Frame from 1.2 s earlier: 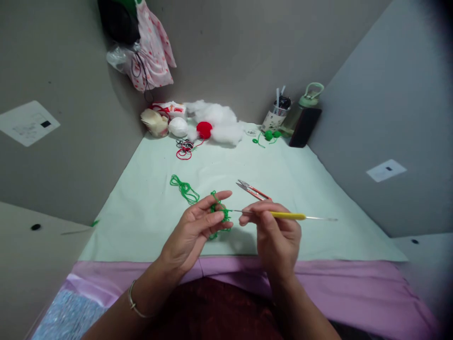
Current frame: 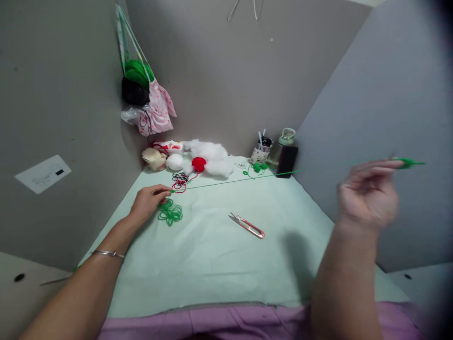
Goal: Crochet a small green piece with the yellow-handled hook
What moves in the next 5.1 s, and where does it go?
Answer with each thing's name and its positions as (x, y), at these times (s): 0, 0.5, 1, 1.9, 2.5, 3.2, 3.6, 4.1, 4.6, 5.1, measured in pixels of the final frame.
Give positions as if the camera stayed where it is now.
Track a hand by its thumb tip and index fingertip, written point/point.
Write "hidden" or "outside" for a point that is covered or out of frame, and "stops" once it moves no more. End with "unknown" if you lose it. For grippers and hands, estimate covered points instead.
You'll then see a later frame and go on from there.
yellow-handled crochet hook: (394, 159) (235, 195) (229, 195) (217, 208) (223, 198) (225, 197) (222, 195) (220, 198) (217, 206) (225, 202)
small green crochet piece: (406, 163) (219, 200) (212, 202) (211, 212) (208, 214) (209, 210) (205, 208) (208, 216) stops
loose green yarn bundle: (170, 212) (165, 203) stops
left hand: (176, 193)/(174, 192) (217, 205)/(216, 192) (213, 199)/(209, 200) (211, 210)/(213, 212) (213, 218)/(210, 220) (210, 215)/(210, 219) (209, 213)/(211, 217) (208, 224)/(209, 221) (210, 214)/(208, 213) (213, 220)/(213, 215)
right hand: (390, 158)/(400, 160) (219, 195)/(216, 199) (215, 197)/(213, 202) (213, 202)/(214, 206) (207, 205)/(211, 212) (209, 199)/(211, 210) (211, 195)/(214, 205) (208, 206)/(213, 215) (220, 203)/(219, 200) (219, 212)/(219, 219)

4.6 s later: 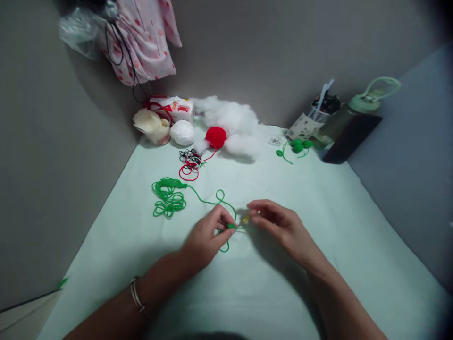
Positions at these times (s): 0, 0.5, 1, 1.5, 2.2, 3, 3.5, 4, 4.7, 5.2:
yellow-handled crochet hook: (246, 220) (260, 216) (266, 211) (262, 213) (265, 210) (262, 212) (261, 214) (256, 216) (260, 213) (261, 211)
small green crochet piece: (231, 226) (236, 233) (237, 239) (234, 234) (237, 233) (237, 234) (232, 233) (234, 227) stops
left hand: (233, 229)/(230, 226) (238, 242)/(239, 233) (241, 240)/(238, 240) (238, 226)/(242, 231) (238, 229)/(244, 236) (237, 231)/(244, 236) (238, 226)/(240, 233) (237, 230)/(229, 230) (229, 227)/(232, 229) (231, 228)/(234, 232)
right hand: (251, 218)/(247, 209) (249, 232)/(247, 239) (248, 225)/(256, 234) (248, 232)/(243, 238) (248, 222)/(247, 223) (247, 217)/(251, 215) (246, 235)/(234, 240) (244, 238)/(230, 237) (237, 226)/(235, 227) (237, 228)/(237, 216)

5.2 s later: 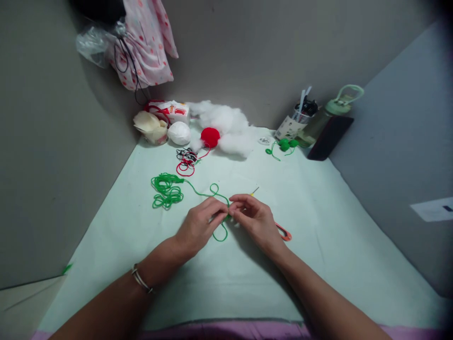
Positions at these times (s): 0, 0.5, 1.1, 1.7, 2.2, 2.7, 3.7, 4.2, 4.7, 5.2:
yellow-handled crochet hook: (250, 196) (249, 197) (248, 197) (247, 198) (248, 196) (246, 197) (245, 199) (247, 199) (240, 204) (245, 198)
orange thread snips: (281, 230) (281, 230) (281, 230) (281, 230) (281, 230) (281, 230) (281, 230) (281, 230) (269, 217) (262, 209)
left hand: (225, 213)/(227, 216) (225, 213)/(231, 214) (225, 212)/(224, 219) (224, 212)/(223, 219) (223, 214)/(220, 217) (225, 215)/(226, 211) (228, 211)/(220, 207) (231, 219)/(230, 210) (232, 214)/(229, 208) (230, 213)/(224, 202)
right hand: (229, 211)/(229, 202) (228, 213)/(227, 204) (228, 215)/(229, 216) (228, 215)/(225, 220) (232, 216)/(231, 222) (232, 217)/(230, 221) (242, 212)/(244, 218) (242, 207)/(240, 213) (245, 205)/(246, 210) (265, 211)/(261, 217)

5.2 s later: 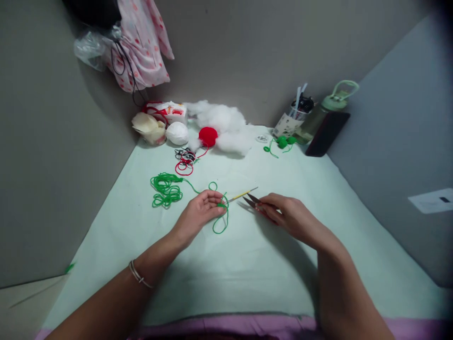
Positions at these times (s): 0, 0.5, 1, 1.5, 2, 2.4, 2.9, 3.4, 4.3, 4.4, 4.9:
yellow-handled crochet hook: (242, 195) (240, 197) (243, 197) (241, 199) (248, 211) (246, 202) (279, 225) (342, 321) (439, 324) (381, 309) (315, 339)
small green crochet piece: (222, 205) (223, 209) (223, 211) (224, 217) (222, 223) (215, 218) (230, 243) (258, 287) (414, 317) (337, 303) (256, 299)
loose green yarn bundle: (166, 190) (166, 190) (166, 190) (166, 190) (166, 190) (166, 190) (166, 190) (166, 190) (138, 238) (133, 247) (97, 274)
orange thread snips: (259, 205) (240, 208) (241, 203) (292, 197) stops
left hand: (228, 209)/(222, 199) (230, 215)/(222, 200) (230, 218)/(223, 201) (234, 228)/(229, 209) (230, 221)/(226, 213) (222, 216)/(217, 210) (241, 247)/(228, 233) (271, 308)/(245, 270) unknown
right hand: (262, 207)/(259, 213) (240, 210)/(240, 221) (244, 203)/(242, 214) (253, 205)/(239, 198) (248, 211)/(246, 213) (260, 214)/(264, 217) (246, 233)/(239, 229) (282, 290)/(275, 285) (412, 321)/(399, 305) (343, 301)/(346, 293) (259, 304)/(266, 306)

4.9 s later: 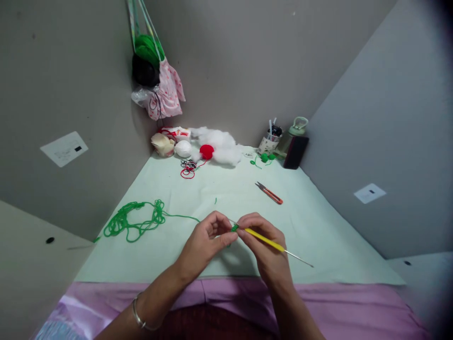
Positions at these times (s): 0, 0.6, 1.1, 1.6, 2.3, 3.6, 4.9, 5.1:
yellow-handled crochet hook: (265, 240) (259, 241) (260, 237) (255, 242) (261, 237) (265, 238) (300, 220) (295, 205)
small green crochet piece: (235, 228) (232, 223) (234, 222) (229, 221) (233, 222) (234, 227) (287, 228) (278, 208)
loose green yarn bundle: (134, 220) (134, 220) (134, 220) (134, 220) (134, 220) (134, 220) (134, 220) (152, 217)
left hand: (240, 234)/(229, 229) (233, 224)/(228, 223) (232, 222)/(225, 233) (231, 226)/(225, 223) (234, 226)/(227, 224) (237, 225)/(231, 225) (187, 213)/(185, 211) (155, 210)/(157, 207)
right hand: (237, 229)/(241, 230) (234, 225)/(234, 228) (236, 223)/(238, 224) (233, 228)/(233, 229) (238, 225)/(237, 225) (238, 230)/(241, 232) (288, 219)/(290, 225) (282, 203)/(285, 206)

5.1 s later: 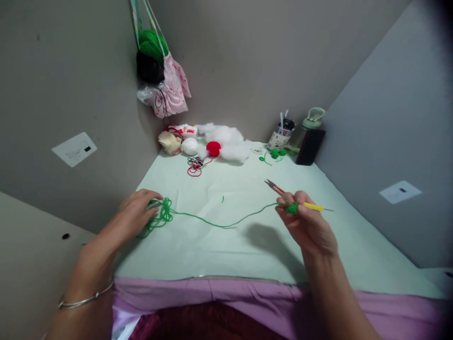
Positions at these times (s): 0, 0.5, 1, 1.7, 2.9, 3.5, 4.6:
yellow-handled crochet hook: (311, 206) (250, 199) (252, 211) stops
small green crochet piece: (292, 209) (247, 193) (245, 196) hidden hidden hidden hidden
loose green yarn bundle: (159, 215) (178, 214) (187, 212) (194, 205) (209, 207) stops
left hand: (163, 207)/(165, 204) (214, 194)/(216, 195) (213, 175)/(216, 181) (212, 176)/(206, 180) (225, 193)/(221, 186) (226, 186)/(225, 186) (216, 179)/(211, 182)
right hand: (297, 204)/(299, 206) (252, 193)/(247, 198) (232, 181)/(231, 188) (223, 187)/(223, 172) (222, 188)/(225, 190) (234, 177)/(233, 182) (223, 196)/(225, 197)

